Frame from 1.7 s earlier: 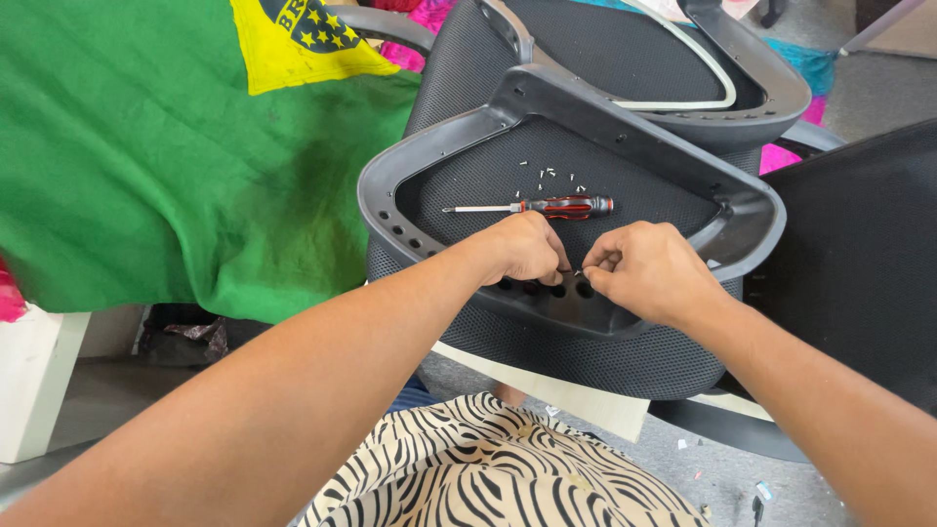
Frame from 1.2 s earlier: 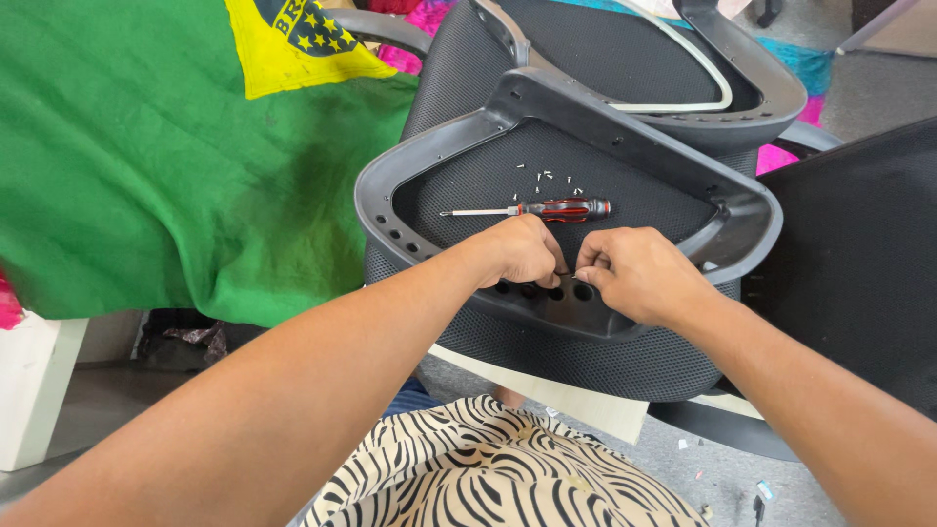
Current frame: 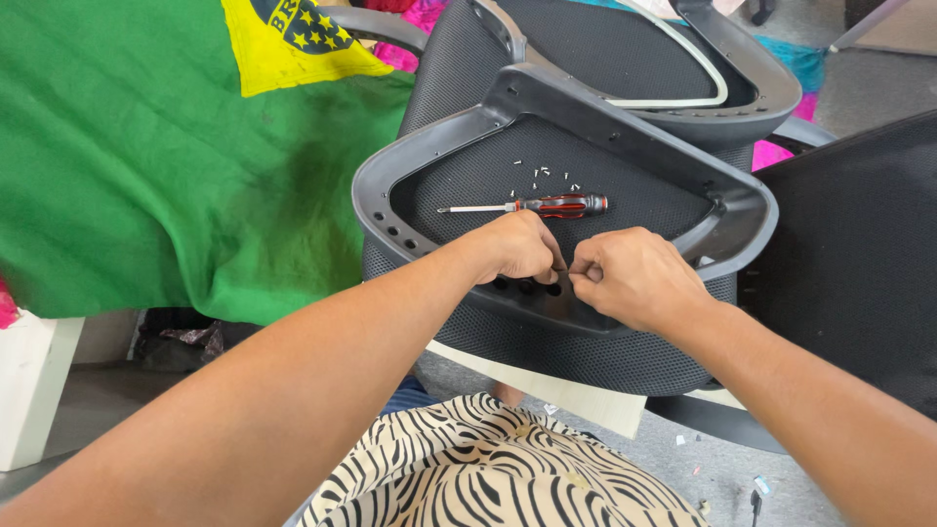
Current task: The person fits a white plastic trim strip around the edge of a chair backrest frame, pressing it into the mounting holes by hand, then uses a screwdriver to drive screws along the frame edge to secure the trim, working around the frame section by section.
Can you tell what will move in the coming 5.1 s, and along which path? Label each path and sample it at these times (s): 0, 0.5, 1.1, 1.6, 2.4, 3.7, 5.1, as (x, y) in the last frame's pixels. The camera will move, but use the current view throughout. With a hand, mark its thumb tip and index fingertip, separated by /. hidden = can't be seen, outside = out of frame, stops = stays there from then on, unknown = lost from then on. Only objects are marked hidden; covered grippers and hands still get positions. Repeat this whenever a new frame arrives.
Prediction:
red and black screwdriver: (524, 206) (524, 206) (524, 206) (591, 182) (692, 227) (683, 226) (656, 220)
right hand: (582, 281)/(583, 277) (584, 293)/(581, 286) (599, 230)/(593, 173) (653, 157)/(638, 148) (763, 167)/(744, 179) (745, 169)/(731, 176) (654, 212)/(684, 176)

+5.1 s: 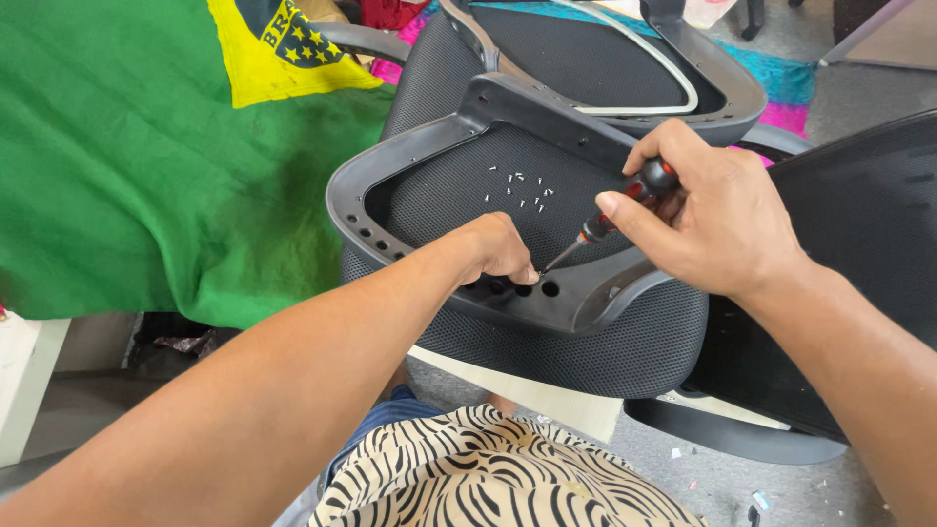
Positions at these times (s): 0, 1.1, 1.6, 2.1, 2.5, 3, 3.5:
red and black screwdriver: (611, 217) (604, 218) (581, 208) (573, 208) (587, 208) stops
right hand: (612, 210)/(641, 175) (597, 210)/(635, 179) (574, 180)/(614, 145) (567, 181)/(592, 149) (582, 171)/(622, 159) (589, 188)/(638, 175) (582, 179)/(618, 163)

